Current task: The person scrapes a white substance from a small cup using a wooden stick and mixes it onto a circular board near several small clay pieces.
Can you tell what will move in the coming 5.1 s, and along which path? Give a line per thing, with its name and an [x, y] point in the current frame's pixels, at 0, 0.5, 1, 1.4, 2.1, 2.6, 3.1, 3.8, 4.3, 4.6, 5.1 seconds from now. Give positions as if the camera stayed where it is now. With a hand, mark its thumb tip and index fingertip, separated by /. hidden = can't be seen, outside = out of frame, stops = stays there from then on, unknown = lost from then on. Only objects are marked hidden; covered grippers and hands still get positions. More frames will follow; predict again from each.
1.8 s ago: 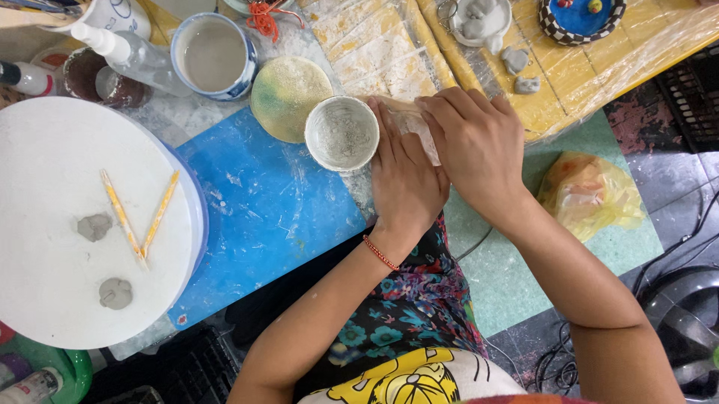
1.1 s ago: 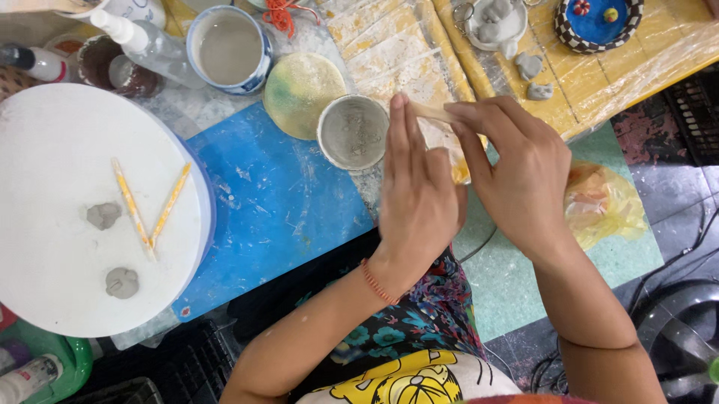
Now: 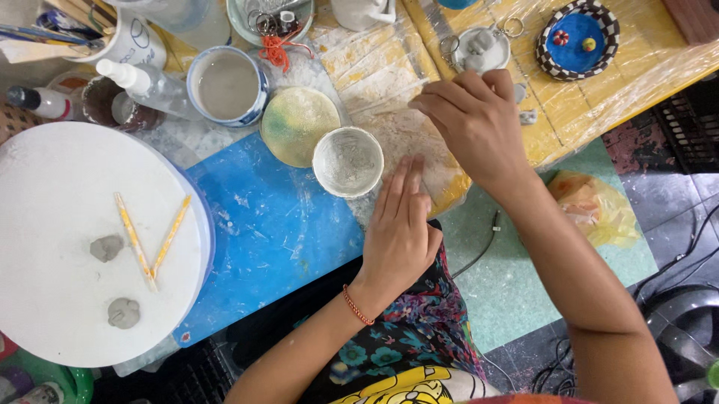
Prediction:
flat wooden sculpting stick: [418, 108] [416, 110] [427, 134] [412, 112] [416, 106] [426, 135] [436, 131] [431, 142] [448, 142] [439, 142] [391, 149]
left hand: [426, 220]/[423, 199] [425, 217]/[423, 196] [432, 234]/[423, 210] [434, 237]/[421, 201] [433, 235]/[422, 203] [428, 232]/[419, 203] [435, 212]/[414, 188] [437, 199]/[415, 169] [455, 192]/[431, 155] [436, 207]/[421, 193] [368, 170]/[329, 173]
right hand: [423, 114]/[417, 102] [426, 117]/[418, 106] [450, 140]/[435, 126] [424, 119]/[418, 109] [426, 113]/[420, 105] [449, 141]/[432, 128] [442, 138]/[442, 127] [437, 147]/[432, 137] [451, 146]/[448, 132] [449, 148]/[445, 134] [404, 158]/[400, 147]

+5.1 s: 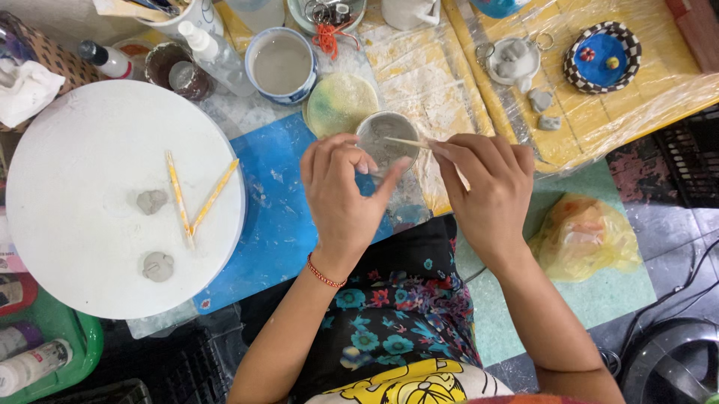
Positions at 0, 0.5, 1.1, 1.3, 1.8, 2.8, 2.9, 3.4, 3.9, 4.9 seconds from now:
small ceramic cup with white-coated interior: [388, 144] [390, 187] [342, 238] [342, 239] [340, 235] stops
flat wooden sculpting stick: [429, 146] [476, 162] [409, 238] [401, 237] [395, 230] [389, 221] [388, 220] [382, 213] [372, 228] [392, 217]
left hand: [402, 165]/[367, 162] [410, 217]/[375, 165] [373, 259]/[315, 205] [373, 260]/[323, 200] [372, 254]/[323, 201] [370, 254]/[319, 199] stops
right hand: [440, 156]/[438, 145] [473, 167]/[475, 160] [397, 228]/[411, 229] [390, 227]/[402, 230] [380, 223]/[393, 224] [373, 214]/[384, 218] [371, 213]/[386, 217] [372, 205]/[384, 209] [354, 219]/[369, 220] [374, 212]/[388, 212]

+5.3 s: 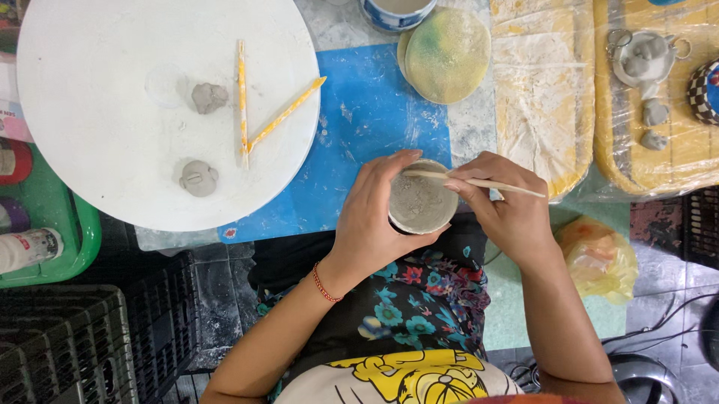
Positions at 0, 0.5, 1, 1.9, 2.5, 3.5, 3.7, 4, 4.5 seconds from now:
flat wooden sculpting stick: [473, 182] [470, 177] [469, 232] [460, 229] [461, 214] [451, 198] [449, 199] [449, 184] [435, 182]
left hand: [443, 227]/[416, 153] [440, 227]/[413, 154] [441, 227]/[413, 154] [447, 227]/[399, 148] [448, 221]/[401, 163] [447, 218]/[405, 159] stops
right hand: [450, 181]/[458, 176] [445, 175]/[451, 169] [453, 207]/[467, 211] [456, 234]/[470, 230] [468, 232]/[474, 211] [460, 217]/[470, 201] [468, 223]/[464, 195] [462, 224]/[456, 190] [456, 213]/[440, 182]

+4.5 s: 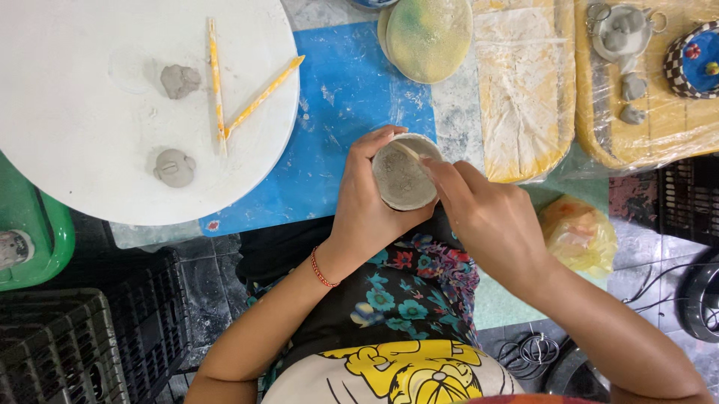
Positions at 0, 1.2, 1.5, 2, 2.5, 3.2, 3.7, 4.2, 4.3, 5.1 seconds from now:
small ceramic cup with white-coated interior: [407, 173] [406, 174] [406, 174] [403, 173] [404, 175] [406, 172] [407, 171] [406, 172] [405, 174] [419, 188]
flat wooden sculpting stick: [424, 160] [425, 159] [424, 154] [412, 146] [407, 153] [432, 155] [414, 162] [391, 192] [399, 196] [427, 201]
left hand: [437, 200]/[391, 135] [435, 200]/[391, 138] [434, 201]/[390, 139] [433, 200]/[387, 133] [430, 204]/[393, 132] [433, 203]/[395, 134] [435, 205]/[392, 131] [435, 206]/[393, 137] [435, 209]/[393, 135] [435, 216]/[412, 160]
right hand: [445, 191]/[429, 160] [444, 185]/[437, 163] [438, 174]/[437, 157] [445, 163]/[422, 142] [452, 166]/[410, 144] [469, 196]/[446, 158] [440, 203]/[427, 164] [422, 241]/[400, 192] [438, 237]/[412, 196] [449, 237]/[432, 201]

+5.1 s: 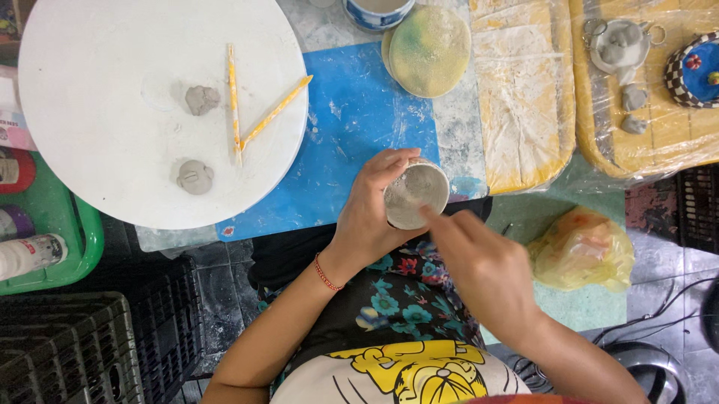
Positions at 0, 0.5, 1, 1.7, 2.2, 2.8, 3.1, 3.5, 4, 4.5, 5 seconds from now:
small ceramic cup with white-coated interior: [416, 194] [417, 191] [414, 189] [415, 189] [416, 187] [427, 188] stops
flat wooden sculpting stick: [424, 206] [414, 198] [406, 202] [426, 190] [408, 203] [450, 179] [463, 178] [464, 195] [459, 179] [451, 193] [458, 184]
left hand: [433, 221]/[406, 167] [434, 206]/[404, 169] [439, 211]/[399, 165] [438, 210]/[401, 163] [443, 213]/[401, 162] [426, 224]/[422, 152] [432, 220]/[428, 146] [432, 219]/[425, 147] [433, 217]/[426, 143] [436, 216]/[426, 149] [438, 214]/[433, 157]
right hand: [446, 241]/[427, 205] [436, 250]/[421, 199] [432, 246]/[415, 201] [438, 240]/[426, 195] [433, 244]/[420, 201] [477, 209]/[452, 182] [488, 203]/[459, 172] [496, 230]/[461, 190] [484, 202]/[462, 176] [498, 232]/[461, 191] [485, 211]/[462, 184]

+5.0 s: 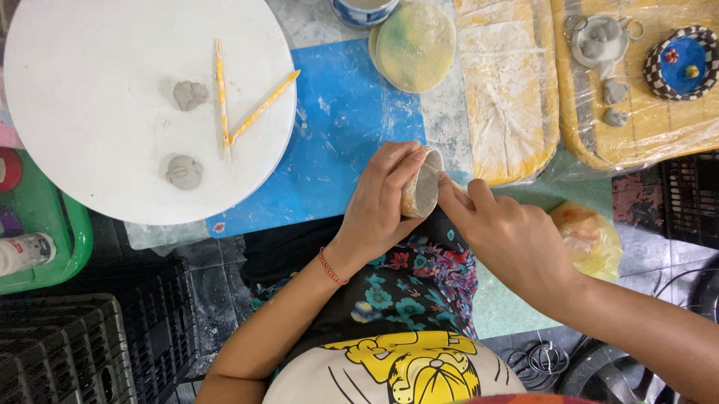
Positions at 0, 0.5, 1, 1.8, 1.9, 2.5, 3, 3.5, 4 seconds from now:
small ceramic cup with white-coated interior: [420, 183] [419, 187] [416, 187] [416, 187] [418, 186] [401, 181] stops
flat wooden sculpting stick: [447, 182] [437, 193] [452, 183] [427, 205] [428, 205] [441, 191] [438, 191] [443, 187] [437, 187]
left hand: [428, 211]/[422, 155] [427, 208]/[417, 164] [422, 208]/[418, 163] [425, 206]/[415, 167] [423, 207]/[415, 168] [415, 215]/[393, 155] stops
right hand: [473, 208]/[451, 181] [480, 226]/[450, 193] [482, 206]/[449, 175] [452, 231]/[433, 202] [453, 229]/[436, 202] [462, 225]/[430, 178] [457, 221]/[426, 176] [463, 215]/[426, 169] [467, 225]/[432, 179]

